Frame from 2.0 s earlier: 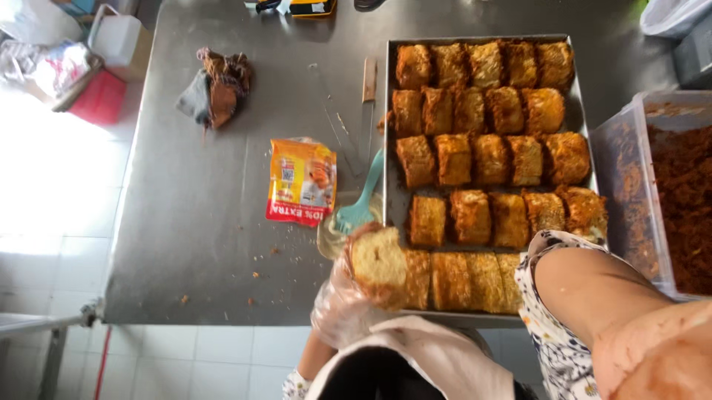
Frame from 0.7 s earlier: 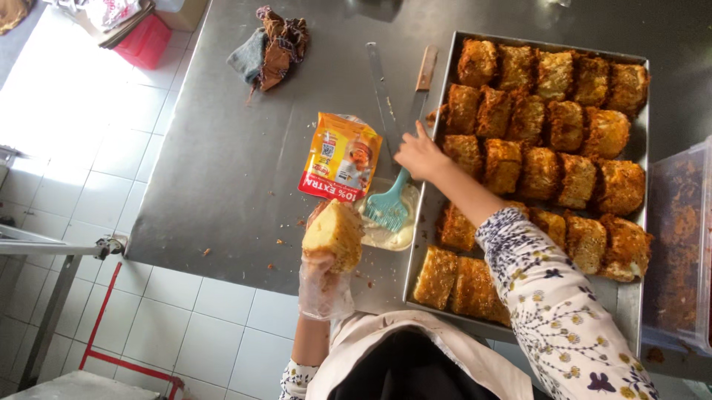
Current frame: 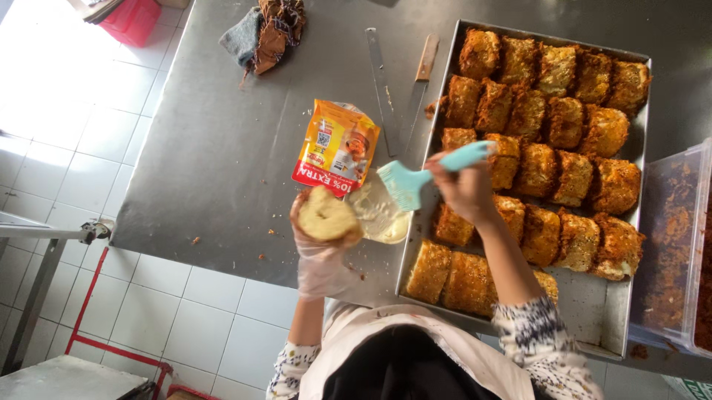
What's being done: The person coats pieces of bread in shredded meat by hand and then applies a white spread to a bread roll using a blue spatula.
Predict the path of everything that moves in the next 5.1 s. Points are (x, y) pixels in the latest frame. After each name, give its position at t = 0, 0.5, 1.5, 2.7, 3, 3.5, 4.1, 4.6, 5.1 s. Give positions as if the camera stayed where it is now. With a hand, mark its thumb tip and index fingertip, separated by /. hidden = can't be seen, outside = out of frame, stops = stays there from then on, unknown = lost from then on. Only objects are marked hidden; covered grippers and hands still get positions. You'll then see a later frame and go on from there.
light blue spatula brush: (428, 174) (429, 210) (443, 208) (436, 210) (443, 218) (453, 212) (429, 202) (415, 193) (444, 203)
golden bread roll: (327, 217) (361, 202) (374, 214) (366, 211) (361, 210) (362, 213) (357, 215) (333, 216) (356, 217)
left hand: (352, 233)/(305, 194) (404, 228)/(353, 184) (400, 227)/(360, 191) (392, 223)/(365, 189) (385, 222)/(356, 190) (392, 223)/(347, 190) (368, 238)/(329, 175) (337, 231)/(303, 188) (350, 228)/(344, 180)
right hand: (428, 166)/(425, 171) (448, 198)/(438, 203) (460, 198)/(448, 202) (446, 205)/(435, 207) (449, 212)/(439, 215) (463, 205)/(452, 208) (441, 191)/(431, 195) (414, 184)/(411, 192) (448, 198)/(439, 202)

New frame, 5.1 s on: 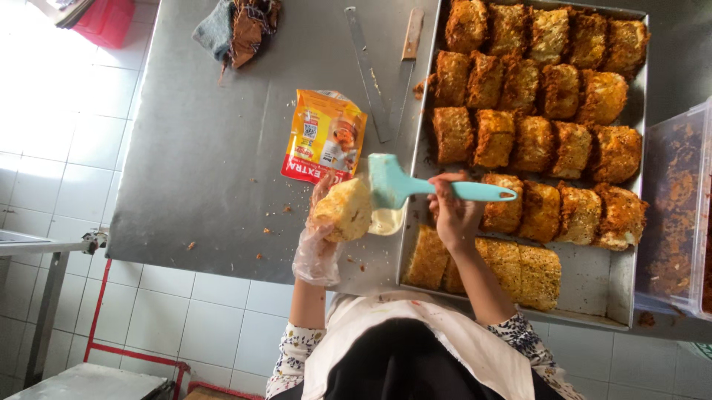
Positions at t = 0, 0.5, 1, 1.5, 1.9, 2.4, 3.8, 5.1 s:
light blue spatula brush: (431, 188) (415, 208) (415, 197) (421, 198) (402, 226) (448, 239) outside (459, 233)
golden bread roll: (343, 210) (332, 197) (335, 217) (327, 220) (335, 225) (379, 198) outside hidden
golden bread roll: (540, 278) (540, 278) (540, 278) (540, 278) (540, 278) (540, 278) (525, 274) (322, 248)
left hand: (335, 223)/(327, 173) (337, 211)/(313, 169) (329, 232)/(316, 177) (310, 235)/(317, 184) (329, 230)/(328, 181) (383, 217)/(390, 170) (565, 317)/(576, 249) (330, 279)/(324, 235)
right hand: (434, 183)/(426, 187) (433, 202)/(423, 207) (421, 192)/(412, 197) (426, 195)/(419, 198) (413, 222)/(406, 224) (471, 244)/(464, 241) outside (472, 229)/(467, 225)

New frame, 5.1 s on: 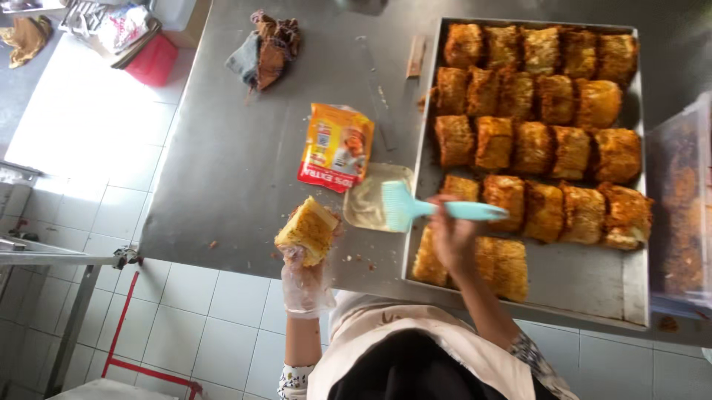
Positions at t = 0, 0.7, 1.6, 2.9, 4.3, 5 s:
light blue spatula brush: (432, 209) (377, 186) (393, 179) (429, 203) (419, 173) (391, 186)
golden bread roll: (307, 231) (310, 202) (340, 187) (354, 204) (338, 198) (334, 194)
left hand: (307, 246)/(307, 212) (319, 214)/(289, 175) (356, 203)/(314, 151) (357, 225)/(319, 170) (347, 200)/(296, 166) (343, 194)/(296, 162)
right hand: (443, 203)/(440, 202) (375, 181)/(378, 187) (407, 172)/(402, 176) (448, 192)/(443, 198) (432, 163)/(425, 170) (396, 187)/(393, 189)

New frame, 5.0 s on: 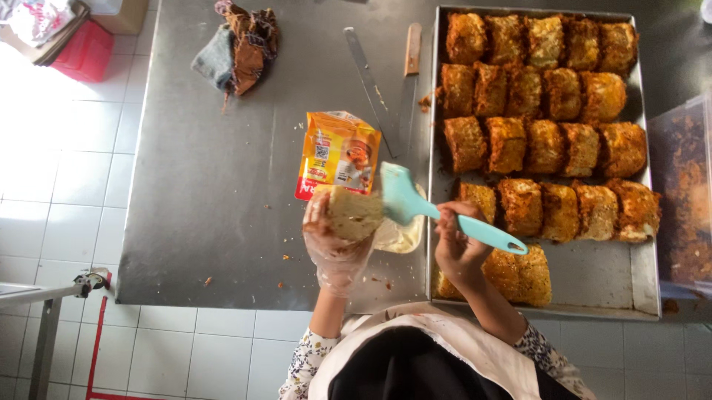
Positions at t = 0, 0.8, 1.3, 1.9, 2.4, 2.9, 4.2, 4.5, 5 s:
light blue spatula brush: (436, 212) (432, 215) (429, 208) (432, 205) (436, 198) (428, 215) (521, 237) (701, 263) outside
golden bread roll: (354, 213) (345, 216) (345, 216) (330, 226) (333, 228) (355, 215) (413, 215) (535, 222) outside
left hand: (378, 222)/(330, 198) (373, 229)/(332, 221) (375, 225)/(301, 224) (330, 245)/(287, 206) (327, 243)/(294, 209) (356, 228)/(308, 187) (448, 236)/(405, 174) (638, 243)/(602, 153) outside
right hand: (443, 213)/(437, 214) (446, 211)/(439, 213) (447, 196)/(439, 202) (428, 196)/(429, 202) (449, 186)/(442, 195) (452, 209)/(443, 211) (548, 238)/(539, 238) outside outside

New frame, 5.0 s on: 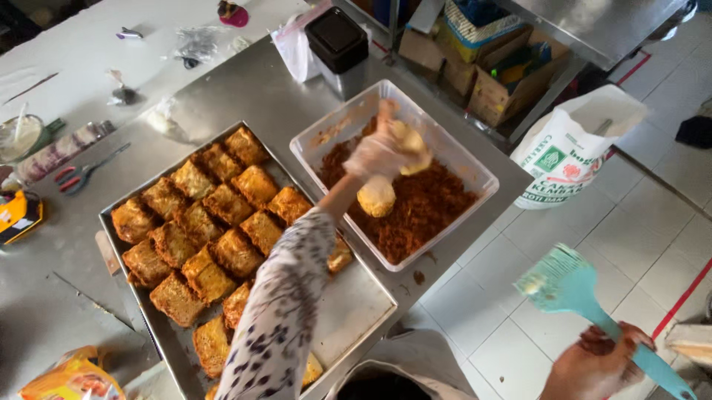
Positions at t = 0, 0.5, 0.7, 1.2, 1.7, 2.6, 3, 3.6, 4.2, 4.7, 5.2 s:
light blue spatula brush: (603, 320) (519, 249) (452, 237) (390, 263) (237, 330) outside (132, 389) outside outside outside outside
golden bread roll: (409, 148) (428, 169) (428, 169) (428, 169) hidden hidden hidden hidden hidden hidden hidden
golden bread roll: (310, 369) (310, 369) (300, 368) (334, 351) outside outside outside outside outside outside outside
left hand: (408, 147)/(385, 100) (334, 296)/(298, 228) (314, 397)/(272, 322) (295, 367)/(294, 329) outside outside outside outside outside outside outside
right hand: (632, 332)/(615, 338) (550, 255)/(542, 256) (473, 228)/(472, 233) (406, 248)/(406, 258) (242, 320)/(245, 319) outside (127, 371)/(135, 378) outside outside outside outside

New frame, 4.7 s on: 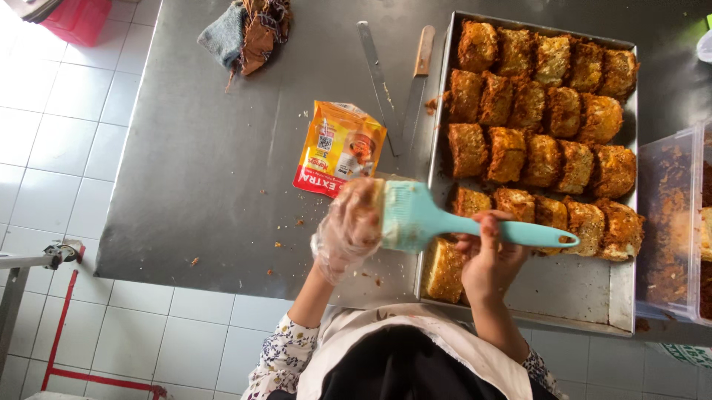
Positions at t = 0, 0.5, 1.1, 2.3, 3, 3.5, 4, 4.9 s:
light blue spatula brush: (465, 226) (461, 232) (472, 218) (373, 230) (458, 211) (459, 220) (453, 230) outside
golden bread roll: (373, 211) (369, 206) (371, 219) (313, 224) (352, 209) (359, 218) (361, 222) outside
left hand: (383, 223)/(374, 191) (385, 225)/(363, 182) (404, 244)/(342, 202) (307, 244)/(266, 202) (336, 221)/(327, 168) (362, 235)/(324, 170) (354, 230)/(339, 176) outside
right hand: (481, 218)/(470, 220) (474, 222)/(462, 225) (486, 209)/(474, 215) (376, 233)/(377, 231) (470, 206)/(459, 211) (468, 216)/(459, 219) (478, 231)/(470, 229) outside

